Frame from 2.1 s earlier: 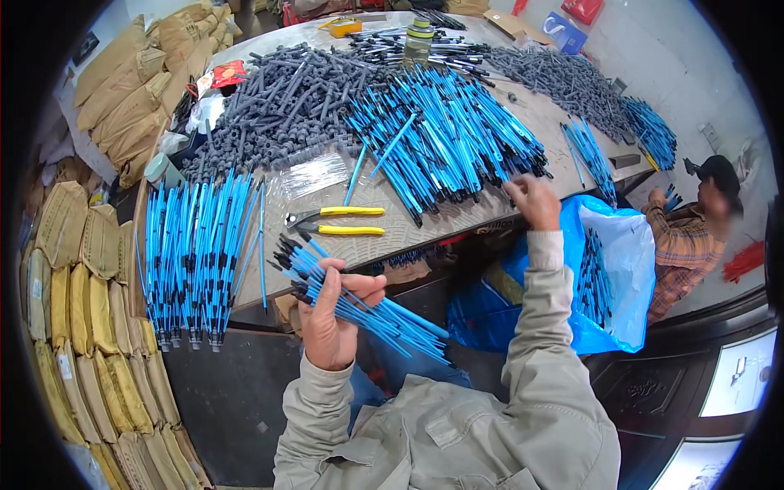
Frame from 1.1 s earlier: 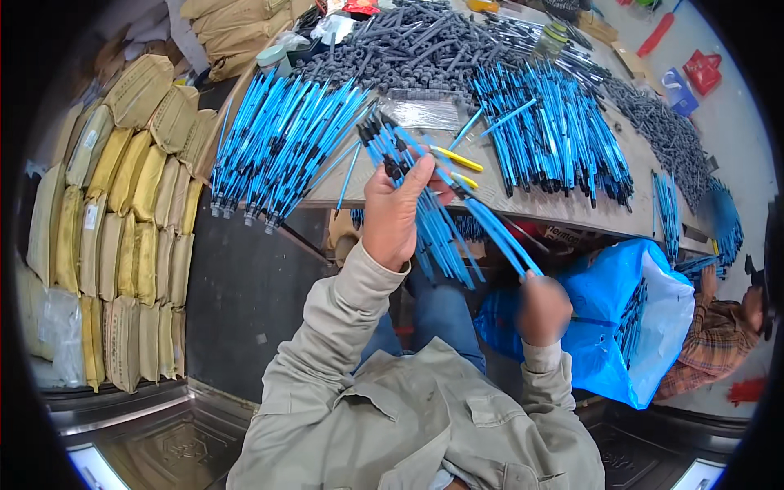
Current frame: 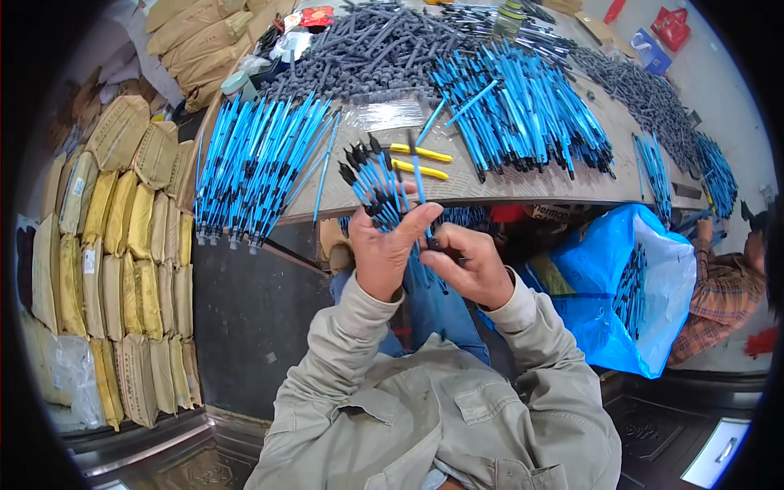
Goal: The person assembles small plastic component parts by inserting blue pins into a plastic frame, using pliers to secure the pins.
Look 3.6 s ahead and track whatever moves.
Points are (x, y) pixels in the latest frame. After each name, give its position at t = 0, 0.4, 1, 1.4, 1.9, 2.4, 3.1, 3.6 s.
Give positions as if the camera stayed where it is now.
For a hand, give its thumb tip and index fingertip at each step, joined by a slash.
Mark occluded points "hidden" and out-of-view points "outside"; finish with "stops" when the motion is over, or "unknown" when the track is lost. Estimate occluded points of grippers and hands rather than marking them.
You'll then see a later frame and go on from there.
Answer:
bundle of blue ribs with black tips: (394, 214) (381, 219) (331, 228) (365, 239) (346, 220) (356, 219) (378, 262) (426, 281)
single blue rib with black tip: hidden hidden hidden (473, 55) (459, 226) (394, 219) hidden hidden
yellow-handled pliers: (410, 158) (410, 158) (410, 158) (410, 158) (410, 158) (410, 158) (427, 157) (447, 162)
left hand: (429, 206)/(408, 185) (406, 209)/(392, 186) (365, 251)/(379, 225) (386, 239)/(398, 225) (351, 195)/(365, 185) (358, 201)/(361, 193) (408, 277)/(418, 257) (445, 303)/(446, 294)
right hand: (435, 251)/(446, 254) (416, 251)/(421, 252) (452, 92)/(462, 89) (466, 67)/(479, 71) (468, 180)/(471, 174) (415, 243)/(419, 237) (442, 174)/(451, 153) (421, 306)/(416, 286)

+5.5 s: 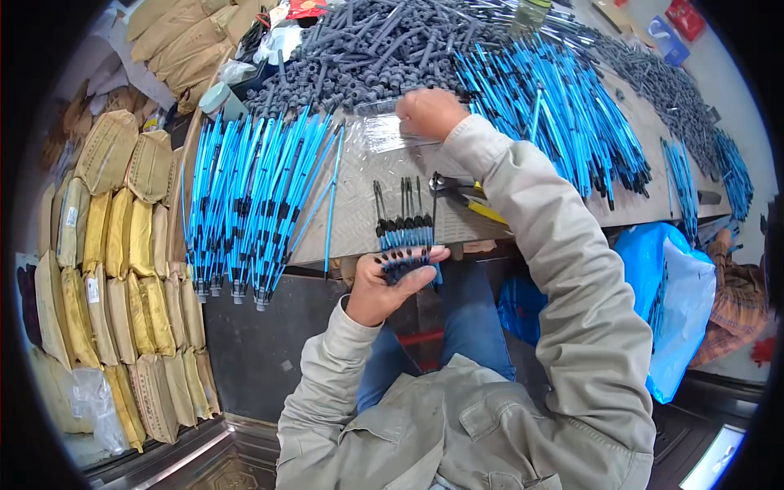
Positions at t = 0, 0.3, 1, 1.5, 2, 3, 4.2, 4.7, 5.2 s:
thin metal wire pin: hidden (386, 115) (430, 230) (416, 235) (417, 240) (413, 240) (390, 238) (401, 227) (388, 218)
left hand: (429, 280)/(438, 249) (414, 252)/(423, 231) (418, 256)/(425, 237) (413, 258)/(420, 240) (412, 259)/(416, 245) (410, 255)/(424, 239) (427, 262)/(430, 244) (431, 262)/(435, 246) (420, 250)/(430, 237)
right hand: (398, 113)/(402, 115) (401, 116)/(401, 117) (459, 230)/(456, 223) (448, 237)/(444, 228) (444, 240)/(440, 231) (448, 237)/(445, 224) (424, 168)/(413, 158) (397, 118)/(393, 118) (416, 105)/(412, 106)

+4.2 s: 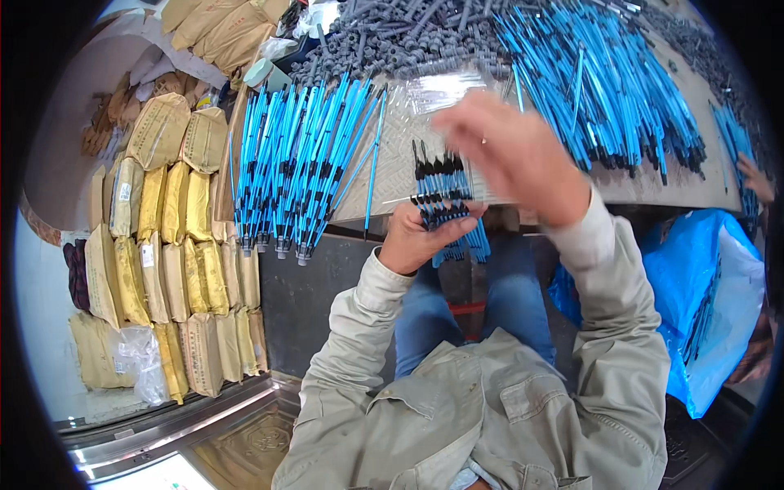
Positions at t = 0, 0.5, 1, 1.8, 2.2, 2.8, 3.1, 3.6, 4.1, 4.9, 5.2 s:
thin metal wire pin: (431, 198) (444, 188) (429, 178) (422, 190) (423, 188) (423, 187) (424, 189) (421, 199) (423, 196) (429, 206) (431, 205)
thin metal wire pin: hidden hidden (444, 66) (462, 148) (459, 154) (462, 153) (472, 152) (474, 161) (471, 159) (480, 207) hidden
left hand: (468, 225)/(472, 206) (472, 226)/(478, 209) (459, 211)/(472, 199) (463, 219)/(474, 209) (464, 216)/(476, 208) (468, 218)/(478, 209) (469, 221)/(480, 209) (468, 226)/(478, 210) (465, 228)/(472, 207) stops
right hand: (461, 127)/(449, 117) (445, 82)/(442, 83) (459, 67)/(455, 69) (502, 157)/(487, 143) (503, 160)/(488, 148) (505, 163)/(494, 150) (494, 158)/(477, 139) (480, 172)/(465, 160) (471, 169)/(452, 156) (468, 184)/(449, 165) (463, 184)/(445, 166)

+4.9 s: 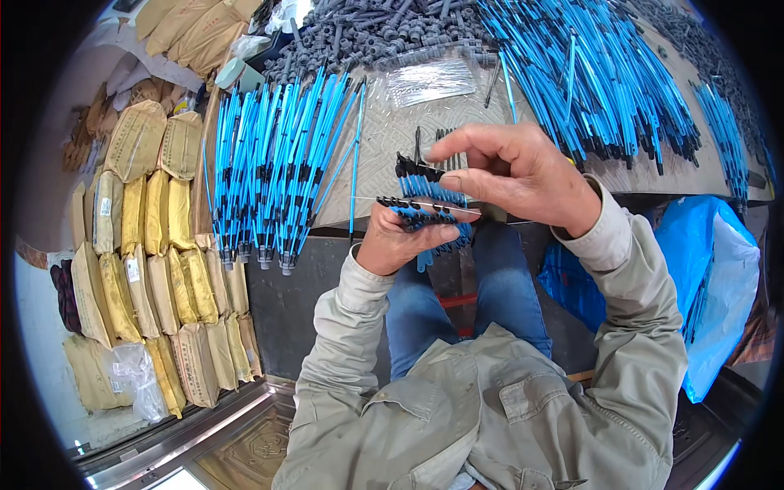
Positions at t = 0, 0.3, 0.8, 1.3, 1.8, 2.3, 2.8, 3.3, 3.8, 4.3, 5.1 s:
bundle of blue ribs with black tips: (431, 201) (430, 201) (429, 200) (429, 203) (432, 209) (429, 204) (429, 213) (421, 215) (430, 215) (428, 222) (437, 200)
thin metal wire pin: (415, 205) (417, 204) (416, 203) (414, 208) (417, 212) (413, 212) (422, 235) (411, 238) (413, 211) (413, 217) (423, 218)
thin metal wire pin: (472, 206) hidden hidden hidden (494, 218) hidden hidden hidden (472, 208) (458, 198) (442, 187)
left hand: (455, 233)/(459, 206) (456, 233)/(459, 202) (453, 236)/(457, 204) (454, 237)/(457, 198) (452, 240)/(459, 206) (457, 245)/(463, 219) (462, 252)/(468, 230) (457, 253)/(461, 232) (452, 245)/(447, 216) (449, 250)/(443, 220) (457, 245)/(466, 219)
right hand: (457, 182)/(436, 161) (452, 181)/(431, 162) (451, 183)/(432, 166) (438, 180)/(424, 161) (434, 188)/(421, 169) (439, 186)/(423, 167) (436, 195)/(423, 176) (433, 194)/(419, 181) (425, 185)/(410, 171) (416, 186)/(404, 172) (505, 181)/(490, 166)

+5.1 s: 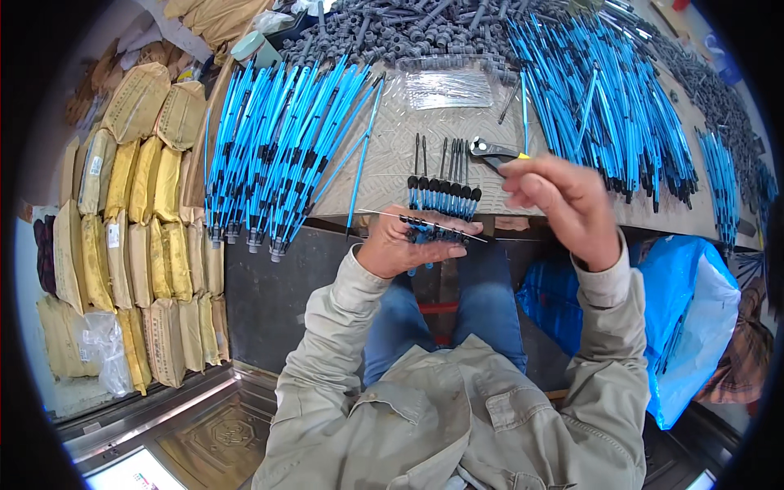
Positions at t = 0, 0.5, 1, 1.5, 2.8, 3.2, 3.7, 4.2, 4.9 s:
bundle of blue ribs with black tips: (441, 208) (442, 224) (436, 230) (439, 217) (435, 244) (437, 242) (447, 247) (448, 240) (439, 244)
thin metal wire pin: (425, 224) (429, 254) (428, 269) (422, 242) (417, 248) (427, 252) (460, 259) (461, 252) (440, 263)
thin metal wire pin: (448, 196) (444, 215) (446, 230) (447, 204) (428, 228) (437, 232) (472, 237) (473, 230) (440, 245)
left hand: (455, 256)/(468, 231) (456, 269)/(470, 253) (451, 270)/(467, 256) (447, 267)/(461, 245) (376, 316)/(385, 239) (419, 262)/(448, 191) (431, 248)/(468, 189) (432, 247)/(469, 188) (422, 238)/(461, 191)
right hand: (514, 200)/(502, 184) (446, 224)/(415, 189) (448, 225)/(421, 180) (466, 228)/(437, 173) (430, 185)/(412, 149) (423, 169)/(410, 145) (462, 79)/(465, 78) (469, 79)/(470, 74) (465, 115)/(457, 113)

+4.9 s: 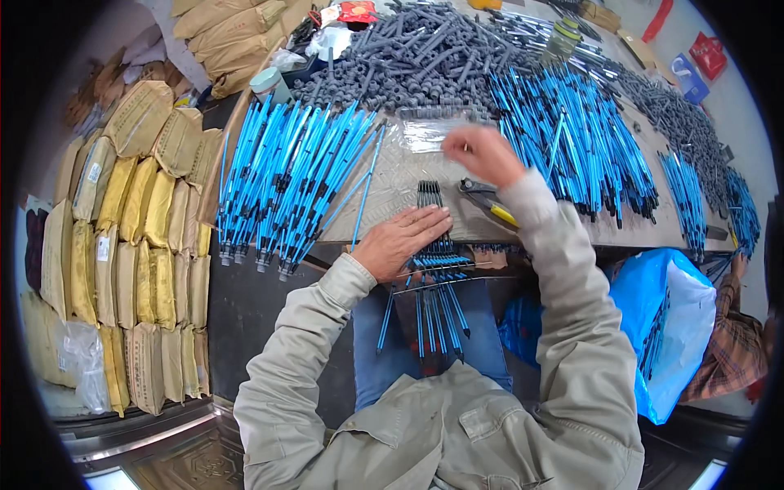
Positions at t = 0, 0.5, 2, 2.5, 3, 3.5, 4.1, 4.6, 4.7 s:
thin metal wire pin: (435, 284) (434, 291) (442, 301) (448, 299) (448, 301) (448, 293) hidden hidden hidden
thin metal wire pin: (435, 268) (438, 277) (448, 287) (455, 286) (456, 286) (456, 276) hidden hidden hidden
thin metal wire pin: (443, 147) (460, 189) (453, 185) (444, 184) (440, 182) (434, 182) hidden hidden hidden
left hand: (418, 263)/(453, 220) (422, 268)/(452, 221) (414, 261)/(453, 222) (420, 262)/(455, 222) (425, 265)/(457, 225) (435, 280)/(459, 222) (449, 270)/(457, 215) (448, 258)/(456, 206) (448, 258)/(454, 206)
right hand: (457, 157)/(449, 155) (490, 196)/(477, 188) (477, 188)/(468, 184) (467, 188)/(461, 185) (460, 184)/(455, 180) (473, 183)/(473, 181) (446, 289)/(446, 272) (441, 269)/(445, 255) (437, 272)/(441, 256)

